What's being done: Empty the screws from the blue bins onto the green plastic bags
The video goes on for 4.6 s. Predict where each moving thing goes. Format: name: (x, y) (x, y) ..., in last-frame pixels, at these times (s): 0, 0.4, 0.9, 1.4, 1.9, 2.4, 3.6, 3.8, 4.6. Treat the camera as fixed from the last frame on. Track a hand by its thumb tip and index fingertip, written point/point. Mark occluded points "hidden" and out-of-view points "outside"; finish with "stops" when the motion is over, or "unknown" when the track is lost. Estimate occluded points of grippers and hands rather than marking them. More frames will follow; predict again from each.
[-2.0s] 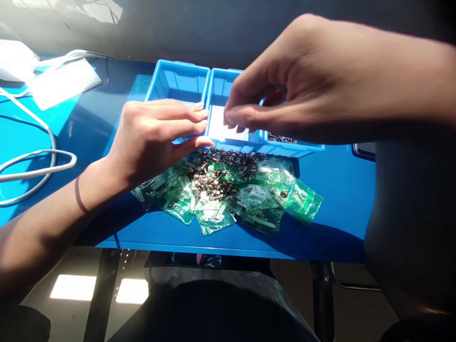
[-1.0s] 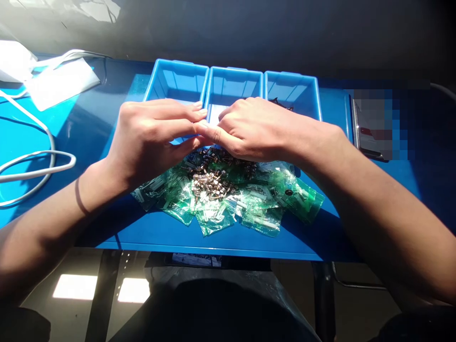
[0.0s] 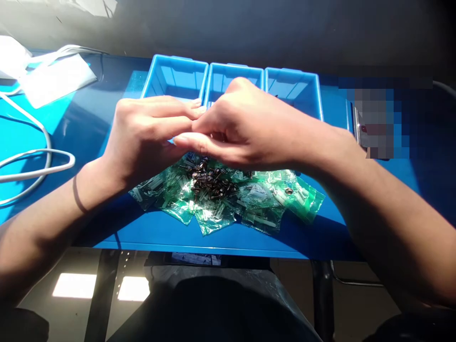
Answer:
left hand: (203, 135)/(202, 130) (201, 137)/(203, 130) (201, 139)/(203, 130) (196, 136)/(205, 130) (201, 142)/(205, 126) (201, 143)/(212, 124) stops
right hand: (173, 139)/(215, 151) (203, 123)/(228, 136) (210, 124)/(219, 141) (224, 104)/(224, 114) (237, 122)/(234, 134) (276, 119)/(273, 97) (291, 118)/(275, 119) (272, 130)/(277, 121) (275, 131)/(275, 125)

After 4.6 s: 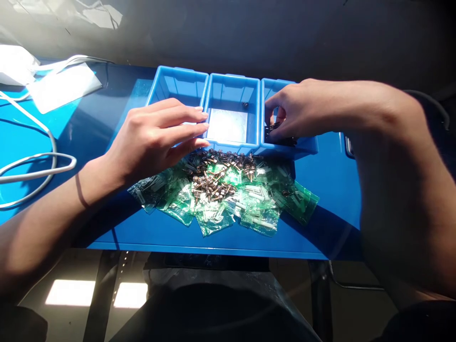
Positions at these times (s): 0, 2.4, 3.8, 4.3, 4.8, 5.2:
bunch of black screws: (275, 127) (282, 126) (249, 141) (212, 171) (216, 165) (216, 165)
left hand: (202, 147)/(209, 131) (197, 136)/(213, 130) (197, 134)/(205, 131) (189, 131)/(204, 129) (197, 137)/(209, 129) (197, 137)/(210, 130)
right hand: (271, 136)/(272, 130) (284, 134)/(284, 125) (252, 147)/(245, 140) (216, 164)/(206, 179) unknown

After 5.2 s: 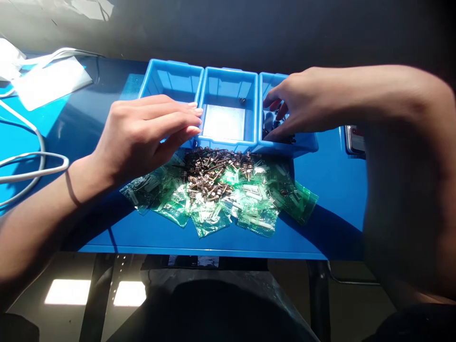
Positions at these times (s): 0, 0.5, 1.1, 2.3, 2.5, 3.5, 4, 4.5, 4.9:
right hand: (269, 136)/(272, 123) (262, 133)/(264, 125) (268, 124)/(265, 124) unknown

